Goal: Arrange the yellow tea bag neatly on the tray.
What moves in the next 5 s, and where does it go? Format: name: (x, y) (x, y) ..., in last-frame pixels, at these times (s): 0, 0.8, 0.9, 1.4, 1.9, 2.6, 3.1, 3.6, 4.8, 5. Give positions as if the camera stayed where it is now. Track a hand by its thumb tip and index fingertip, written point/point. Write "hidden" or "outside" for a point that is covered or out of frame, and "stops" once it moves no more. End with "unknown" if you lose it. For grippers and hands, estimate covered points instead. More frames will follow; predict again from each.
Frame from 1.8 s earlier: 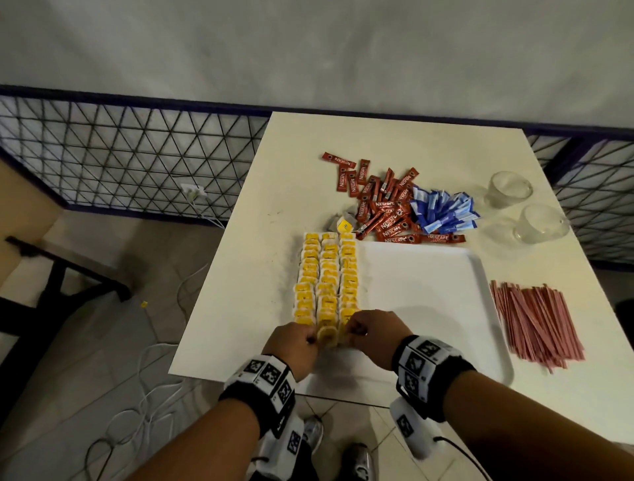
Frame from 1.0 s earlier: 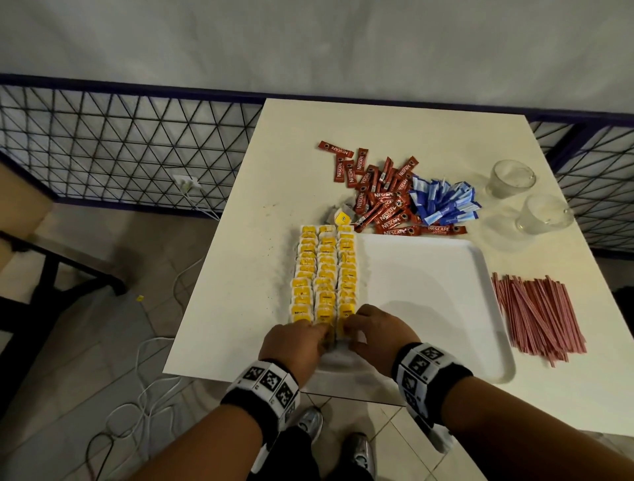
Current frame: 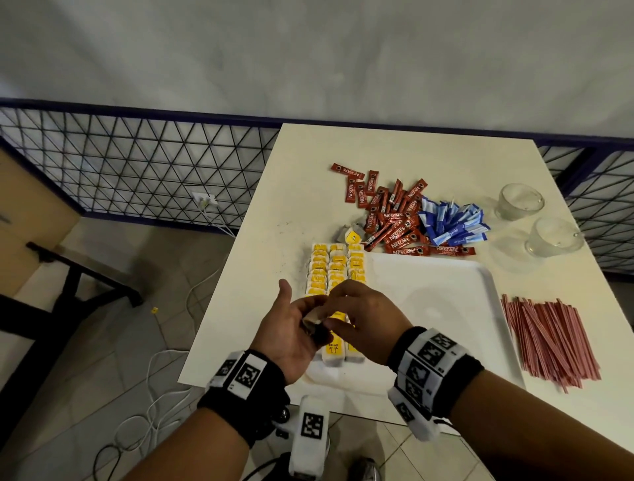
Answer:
yellow tea bag: (313, 320) (312, 328) (309, 332) (311, 344) (309, 348) (307, 353) (307, 353) (307, 353) hidden hidden
bunch of yellow tea bags: (350, 235) (350, 235) (350, 235) (350, 235) (350, 235) (350, 235) hidden hidden hidden (390, 289)
left hand: (285, 279)/(332, 300) (325, 330)/(315, 341) (317, 334)/(308, 345) (307, 354)/(301, 346) (329, 369)/(326, 366) (341, 300)/(337, 287) unknown
right hand: (325, 321)/(313, 312) (316, 309)/(310, 313) (317, 313)/(311, 312) (346, 351)/(340, 343) (353, 355)/(345, 350) (386, 360)/(378, 356) unknown

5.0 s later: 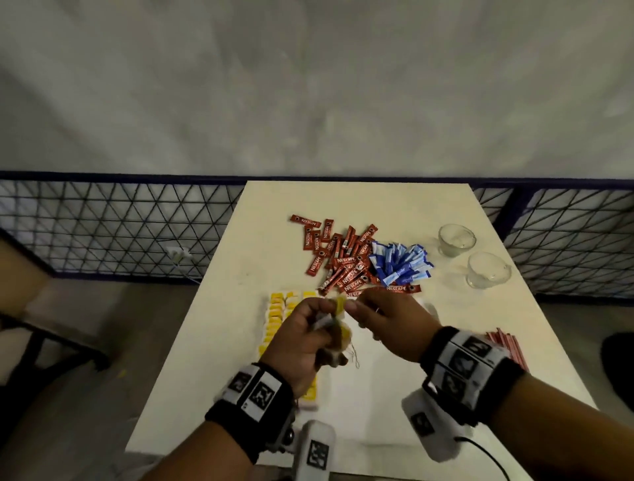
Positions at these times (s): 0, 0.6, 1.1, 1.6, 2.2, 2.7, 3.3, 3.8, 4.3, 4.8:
bunch of yellow tea bags: (335, 333) (261, 377) hidden hidden hidden hidden (280, 393) (279, 395) (265, 375) (252, 356)
yellow tea bag: (340, 305) (285, 317) (281, 358) (302, 408) (300, 401) (299, 408) stops
yellow tea bag: hidden hidden hidden hidden hidden hidden hidden hidden (271, 364) (281, 355)
left hand: (335, 337)/(336, 311) (269, 339)/(264, 346) (300, 371)/(298, 374) (272, 414)/(266, 412) (281, 405)/(287, 396) (274, 361)/(279, 371) (247, 340)/(278, 361) (269, 340)/(281, 361) (245, 338)/(272, 346) (213, 341)/(247, 357)
right hand: (345, 306)/(360, 323) (293, 304)/(295, 309) (283, 348)/(287, 349) (305, 398)/(307, 403) (308, 414)/(306, 402) (302, 400)/(298, 386) (278, 380)/(262, 378) (263, 379)/(259, 370) (265, 379)/(267, 369) (284, 348)/(279, 353)

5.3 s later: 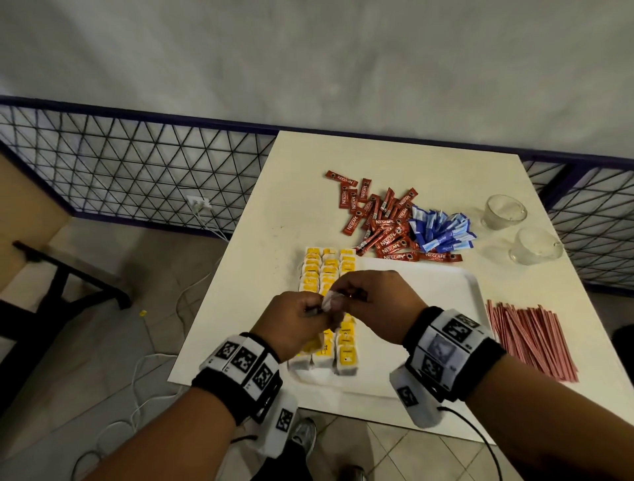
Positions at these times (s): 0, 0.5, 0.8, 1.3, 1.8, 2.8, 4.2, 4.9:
yellow tea bag: (332, 303) (342, 354) (344, 365) (343, 368) (343, 360) (345, 370) stops
yellow tea bag: hidden hidden hidden hidden hidden hidden (318, 341) (321, 362)
left hand: (342, 311)/(333, 323) (348, 362)/(342, 363) (341, 376)/(343, 371) (336, 373)/(334, 371) (357, 375)/(337, 368) (335, 375)/(330, 374) (328, 347)/(322, 339) (309, 369)/(307, 370)
right hand: (331, 297)/(328, 297) (343, 339)/(337, 343) (351, 351)/(343, 352) (351, 352)/(347, 352) (350, 355)/(353, 355) (355, 353)/(350, 358) (328, 333)/(316, 328) (327, 350)/(325, 350)

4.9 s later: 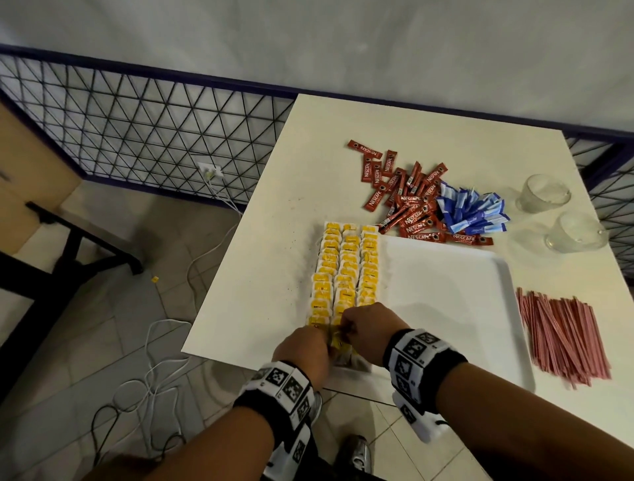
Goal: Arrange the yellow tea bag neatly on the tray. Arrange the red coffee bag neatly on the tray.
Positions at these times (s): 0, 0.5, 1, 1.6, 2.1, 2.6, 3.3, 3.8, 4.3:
yellow tea bag: hidden (302, 320) (320, 308) (324, 309) (320, 292) (310, 330) (318, 341) (313, 345) (307, 349)
left hand: (325, 348)/(323, 348) (287, 276)/(308, 298) (320, 264)/(333, 281) (334, 316)/(334, 328) (332, 296)/(329, 305) (316, 336)/(310, 339) (312, 341)/(312, 339) (337, 319)/(335, 304) unknown
right hand: (345, 331)/(344, 330) (333, 316)/(321, 300) (328, 295)/(320, 294) (328, 295)/(326, 298) (332, 292)/(335, 294) (345, 322)/(348, 318) (363, 349)/(355, 335) (369, 336)/(362, 322) unknown

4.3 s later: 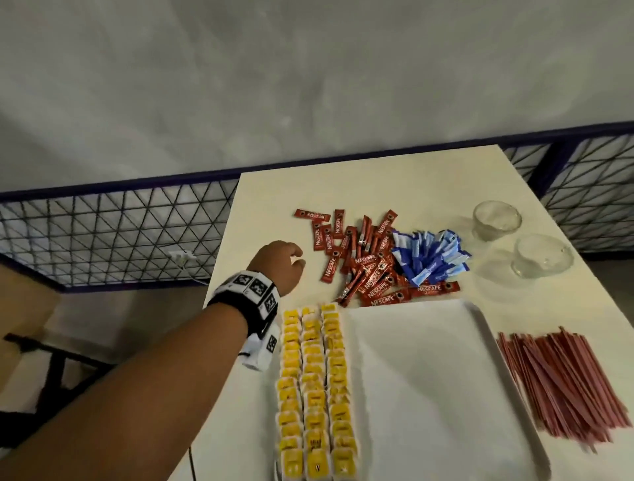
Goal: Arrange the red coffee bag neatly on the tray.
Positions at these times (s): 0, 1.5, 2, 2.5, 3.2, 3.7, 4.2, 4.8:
bunch of red coffee sachets: (331, 235) hidden hidden hidden (293, 337) (267, 288) (251, 323) (237, 343)
red Nescafe coffee sachet: hidden hidden hidden hidden (351, 316) (327, 298) (378, 324) (361, 317)

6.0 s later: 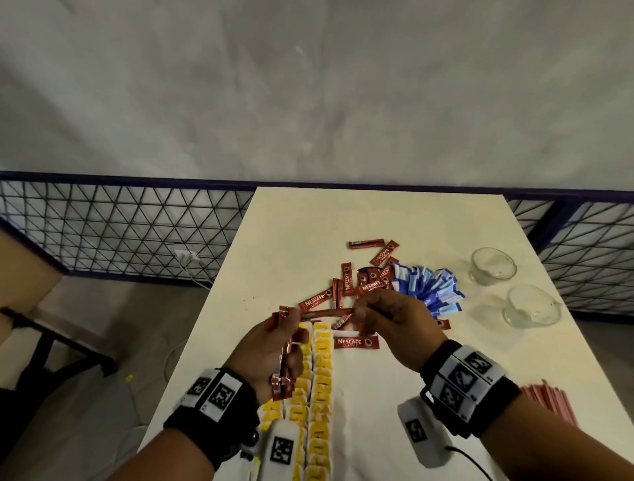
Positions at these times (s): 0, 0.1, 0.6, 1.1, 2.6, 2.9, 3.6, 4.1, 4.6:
bunch of red coffee sachets: (283, 353) (284, 344) (305, 322) (249, 350) (283, 372) (289, 349) (246, 371) (234, 378) (236, 387)
red Nescafe coffee sachet: (327, 313) (329, 314) (353, 322) (357, 360) (357, 354) stops
red Nescafe coffee sachet: hidden hidden hidden hidden (331, 325) (336, 323) (362, 373) (358, 367) (357, 366)
left hand: (301, 311)/(308, 328) (299, 308)/(312, 316) (321, 321)/(321, 314) (270, 354)/(269, 344) (309, 324)/(320, 335) (319, 329)/(320, 318) (273, 349)/(274, 350) (261, 355)/(263, 356) (266, 357)/(261, 372)
right hand: (357, 312)/(356, 317) (361, 318)/(360, 318) (386, 320)/(380, 328) (372, 353)/(379, 366) (353, 309)/(353, 314) (363, 316)/(363, 315) (382, 368)/(386, 377) (371, 362)/(386, 374) (372, 357)/(391, 368)

